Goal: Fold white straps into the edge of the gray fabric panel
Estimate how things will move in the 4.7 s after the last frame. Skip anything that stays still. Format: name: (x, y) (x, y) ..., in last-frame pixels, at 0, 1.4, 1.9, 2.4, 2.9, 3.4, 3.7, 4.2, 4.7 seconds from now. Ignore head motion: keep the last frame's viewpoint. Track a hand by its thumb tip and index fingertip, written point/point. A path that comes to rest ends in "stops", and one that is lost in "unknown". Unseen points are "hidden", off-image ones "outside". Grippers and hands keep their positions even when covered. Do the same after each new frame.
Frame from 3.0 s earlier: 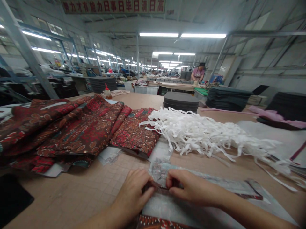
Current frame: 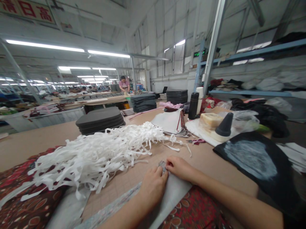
white strap: hidden hidden hidden (96, 129) (123, 105) (117, 138) (98, 173) (104, 211) outside
right hand: (168, 167)/(167, 168) (150, 212)/(145, 212) (96, 142)/(98, 145) (96, 135)/(101, 138) (151, 78)/(156, 80) (114, 132)/(120, 134) (97, 165)/(105, 164) (144, 179)/(145, 182) (150, 195)/(151, 197)

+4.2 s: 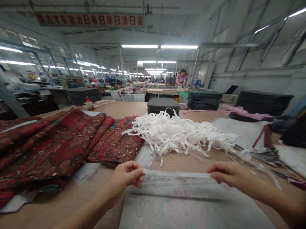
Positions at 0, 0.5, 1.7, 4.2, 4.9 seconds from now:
gray fabric panel with red patterned reverse: (186, 204) (186, 204) (186, 204) (186, 204) (196, 194)
white strap: (176, 174) (173, 193) (176, 190) (213, 188) (189, 187)
left hand: (146, 169)/(141, 173) (134, 194)/(134, 198) (149, 198)/(157, 202) (204, 215)/(212, 223) (221, 192)/(225, 193)
right hand: (211, 175)/(210, 177) (205, 192)/(204, 194) (205, 189)/(205, 193) (250, 192)/(252, 196) (242, 190)/(231, 190)

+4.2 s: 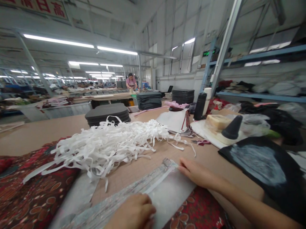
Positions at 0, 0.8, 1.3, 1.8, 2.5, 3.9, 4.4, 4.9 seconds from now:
gray fabric panel with red patterned reverse: (155, 194) (147, 197) (148, 202) (134, 225) (124, 225) outside outside (126, 226)
white strap: (155, 183) (138, 197) hidden hidden hidden hidden hidden hidden
left hand: (148, 219)/(156, 221) (164, 181)/(167, 179) (127, 209)/(141, 200) outside outside outside outside outside
right hand: (179, 168)/(180, 170) (175, 169)/(170, 174) (174, 176)/(169, 178) (165, 176)/(164, 185) outside outside outside outside

